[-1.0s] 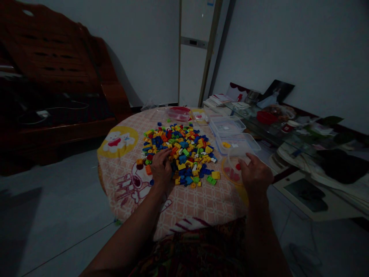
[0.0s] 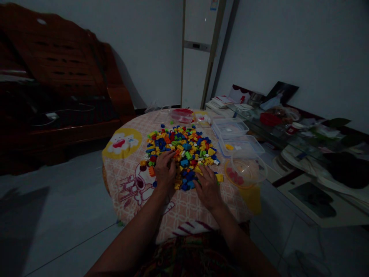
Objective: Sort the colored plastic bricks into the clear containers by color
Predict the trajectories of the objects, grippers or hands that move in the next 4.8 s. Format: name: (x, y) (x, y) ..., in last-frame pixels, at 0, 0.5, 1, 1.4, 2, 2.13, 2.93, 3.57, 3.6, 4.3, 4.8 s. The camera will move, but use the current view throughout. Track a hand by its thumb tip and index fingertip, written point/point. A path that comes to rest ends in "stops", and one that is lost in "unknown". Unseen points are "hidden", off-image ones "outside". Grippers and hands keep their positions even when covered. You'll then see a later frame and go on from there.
left hand: (173, 160)/(176, 154) (191, 168)/(194, 158) (184, 154)/(186, 150) (177, 144)/(179, 141) (200, 155)/(204, 149) (196, 150)/(198, 147) (181, 136)/(184, 134) (184, 143)/(188, 144) (183, 142)/(186, 142) (196, 142)/(197, 145) (199, 145)/(200, 146)
right hand: (195, 181)/(193, 173) (196, 184)/(193, 178) (204, 166)/(200, 166) (184, 171)/(188, 178) (193, 166)/(194, 176) stops

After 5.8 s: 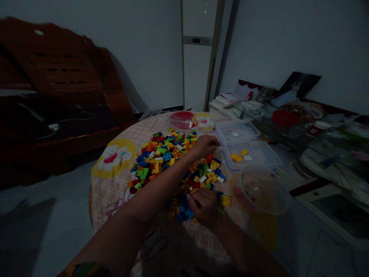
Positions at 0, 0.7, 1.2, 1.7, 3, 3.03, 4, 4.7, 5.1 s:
left hand: (215, 149)/(220, 147) (195, 156)/(196, 156) (183, 149)/(185, 149) (183, 157)/(185, 158) (189, 167)/(191, 166) (189, 167)/(191, 166) (199, 153)/(202, 152) (186, 161)/(187, 161) (185, 162)/(188, 161)

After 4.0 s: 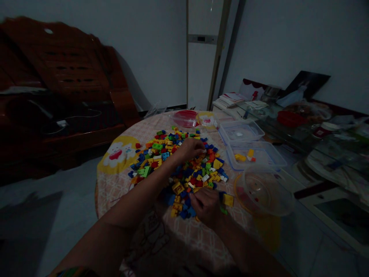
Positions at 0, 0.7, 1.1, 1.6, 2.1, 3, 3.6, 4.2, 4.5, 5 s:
small orange brick: (253, 159) (253, 159) (253, 159) (253, 159) (253, 159) (253, 160) (212, 157) (212, 157) hidden hidden
left hand: (203, 151)/(205, 150) (189, 159)/(190, 159) (188, 160)/(191, 159) (192, 157)/(191, 159) (191, 154)/(191, 154) (188, 155)/(193, 153) (183, 152)/(185, 147) (162, 146)/(161, 143) (167, 132)/(168, 131) (215, 137)/(214, 136)
right hand: (192, 194)/(195, 205) (192, 194)/(195, 206) (192, 194)/(195, 205) (202, 202)/(202, 212) (259, 155)/(259, 157) (252, 165)/(250, 160) (197, 172)/(197, 168) (200, 171)/(197, 173) stops

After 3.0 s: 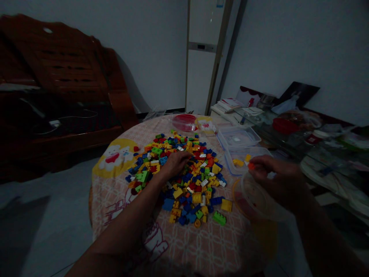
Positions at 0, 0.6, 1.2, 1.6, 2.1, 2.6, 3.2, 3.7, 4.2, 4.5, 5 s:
small orange brick: (251, 166) (211, 162) (211, 162) hidden hidden hidden hidden hidden hidden hidden hidden
small lime green brick: hidden hidden hidden hidden (216, 142) (232, 143) stops
left hand: (187, 160)/(192, 158) (182, 156)/(184, 151) (161, 150)/(160, 147) (168, 136)/(168, 135) (214, 142)/(213, 141) (220, 145)/(222, 142) (185, 155)/(188, 154) (187, 166)/(186, 166) (184, 163)/(187, 163) (184, 168)/(187, 168) (185, 162)/(187, 159)
right hand: (251, 171)/(249, 166) (196, 177)/(196, 173) (199, 176)/(196, 177) (199, 176)/(197, 179) stops

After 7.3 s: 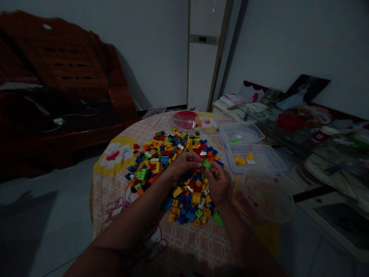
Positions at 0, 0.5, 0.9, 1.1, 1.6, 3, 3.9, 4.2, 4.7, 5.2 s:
green studded brick: (207, 164) (206, 164) (206, 164) (207, 163) (207, 164) (206, 165) (200, 170) (205, 165) (202, 173) (207, 171)
light green brick: hidden hidden hidden hidden hidden (153, 161) (193, 168) (195, 170) (194, 170) (192, 173)
left hand: (203, 167)/(201, 162) (205, 169)/(204, 160) (204, 168)/(205, 161) (204, 167)/(205, 160) (205, 170)/(206, 163) (156, 162)/(153, 157) (195, 174)/(197, 165) (196, 176)/(198, 166) (195, 176)/(197, 165) (193, 174)/(198, 165)
right hand: (207, 170)/(208, 164) (208, 169)/(207, 161) (209, 167)/(207, 162) (210, 167)/(207, 161) (210, 168)/(209, 162) (208, 169)/(208, 163) (200, 176)/(199, 166) (206, 171)/(205, 164) (198, 176)/(198, 170) (202, 172)/(202, 171)

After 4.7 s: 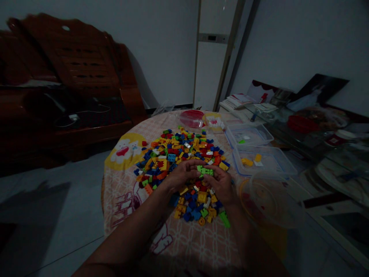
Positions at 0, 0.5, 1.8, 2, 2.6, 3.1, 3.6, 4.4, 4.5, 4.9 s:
green studded brick: (209, 172) (214, 170) hidden hidden hidden hidden hidden (215, 161) (216, 160) (199, 158)
light green brick: (201, 169) (200, 172) (202, 159) (202, 160) (234, 130) (243, 134) stops
left hand: (202, 175)/(204, 164) (200, 173)/(204, 164) (206, 164)/(207, 158) (208, 161)/(208, 157) (233, 127)/(233, 128) (203, 149)/(203, 145) (212, 169)/(216, 167) (217, 160)/(220, 158) (217, 159)/(220, 157) (200, 160)/(201, 158)
right hand: (205, 175)/(205, 169) (209, 171)/(209, 171) (221, 165)/(217, 160) (221, 165)/(216, 160) (219, 166)/(214, 163) (223, 165)/(219, 162) stops

